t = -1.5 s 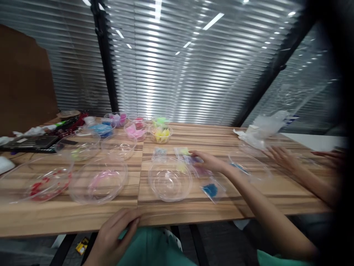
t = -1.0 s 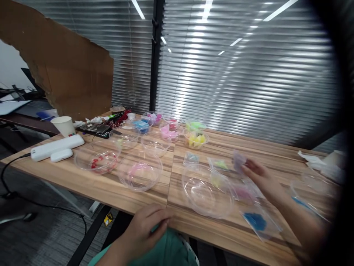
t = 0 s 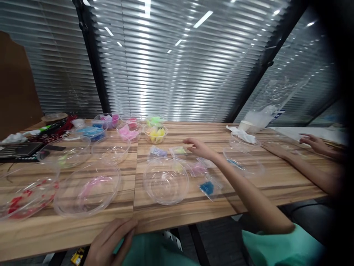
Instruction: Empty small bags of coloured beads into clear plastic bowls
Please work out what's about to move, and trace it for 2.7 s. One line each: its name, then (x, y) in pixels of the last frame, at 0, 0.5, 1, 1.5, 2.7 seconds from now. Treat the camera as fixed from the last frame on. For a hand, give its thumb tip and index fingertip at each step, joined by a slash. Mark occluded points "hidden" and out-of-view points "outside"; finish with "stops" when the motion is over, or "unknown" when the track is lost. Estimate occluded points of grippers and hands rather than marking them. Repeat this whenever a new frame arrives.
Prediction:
small bag of green beads: (178, 151) (178, 152) (183, 134) (145, 185) (141, 258)
left hand: (132, 234)/(136, 222) (131, 230)/(140, 222) (68, 172)/(72, 162) (133, 188)/(134, 148) unknown
right hand: (182, 147)/(181, 143) (179, 154)/(176, 150) (184, 141)/(178, 138) (138, 209)/(138, 173) (147, 251)/(162, 253)

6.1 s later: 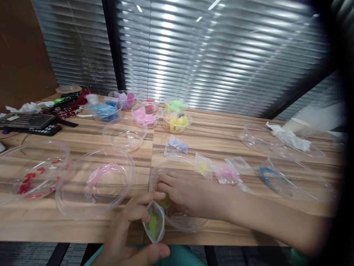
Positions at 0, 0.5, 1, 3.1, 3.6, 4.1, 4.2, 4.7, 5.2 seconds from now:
small bag of green beads: (154, 222) (154, 222) (174, 194) (167, 190) (163, 186) (169, 193) (171, 195) (175, 198) (171, 198)
clear plastic bowl with beads: (181, 194) (183, 192) (192, 204) stops
left hand: (164, 247)/(148, 225) (159, 242)/(148, 218) (185, 225)/(155, 186) (175, 201)/(168, 176) (170, 193)/(165, 177) (173, 206)/(163, 176) (174, 208)/(165, 175) (182, 210)/(171, 174) (183, 211)/(172, 171)
right hand: (169, 204)/(161, 198) (172, 197)/(169, 204) (189, 171)/(179, 177) (178, 215)/(166, 207) unknown

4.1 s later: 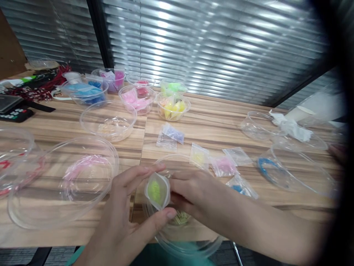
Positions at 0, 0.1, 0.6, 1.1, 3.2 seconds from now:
small bag of green beads: (157, 191) (159, 193) (164, 198) (158, 198) (147, 197)
left hand: (162, 205)/(151, 172) (163, 206)/(153, 171) (171, 211)/(159, 170) (173, 211)/(161, 167) (157, 201)/(157, 170)
right hand: (170, 192)/(165, 203) (174, 180)/(169, 190) (173, 201)/(168, 210) (167, 203)/(164, 218) unknown

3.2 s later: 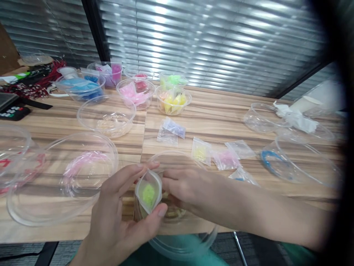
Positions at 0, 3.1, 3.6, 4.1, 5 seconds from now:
small bag of green beads: (148, 192) (155, 212) (153, 203) (152, 195) (160, 190)
left hand: (159, 196)/(157, 165) (156, 209)/(167, 190) unknown

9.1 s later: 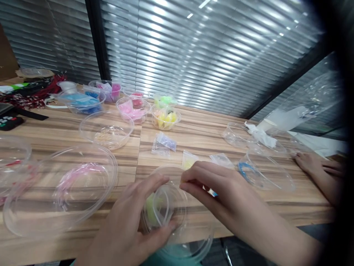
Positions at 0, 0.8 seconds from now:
left hand: (166, 213)/(165, 177) (179, 234)/(164, 175)
right hand: (181, 187)/(182, 199) (172, 212)/(179, 227)

